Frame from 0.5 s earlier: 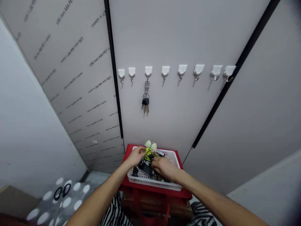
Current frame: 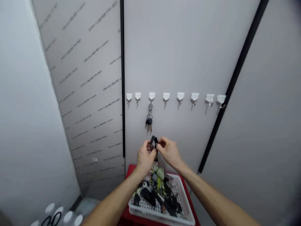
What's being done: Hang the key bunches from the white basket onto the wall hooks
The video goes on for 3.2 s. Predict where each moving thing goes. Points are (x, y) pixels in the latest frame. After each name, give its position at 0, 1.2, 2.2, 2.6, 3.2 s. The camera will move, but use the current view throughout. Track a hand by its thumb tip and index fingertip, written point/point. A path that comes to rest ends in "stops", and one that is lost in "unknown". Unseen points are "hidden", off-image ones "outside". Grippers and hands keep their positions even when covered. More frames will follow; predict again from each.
key bunch with green-yellow charms and black strap: (158, 168) (130, 132) (129, 135) stops
black key fob with leather strap: hidden hidden (150, 191) (137, 168) (154, 173)
left hand: (155, 150)/(155, 144) (130, 120)/(128, 121) (148, 193)/(148, 187) (139, 169)/(136, 167) (155, 178)/(155, 173)
right hand: (159, 144)/(158, 146) (136, 121)/(135, 119) (151, 197)/(150, 192) (156, 182)/(155, 182) (157, 171)/(156, 169)

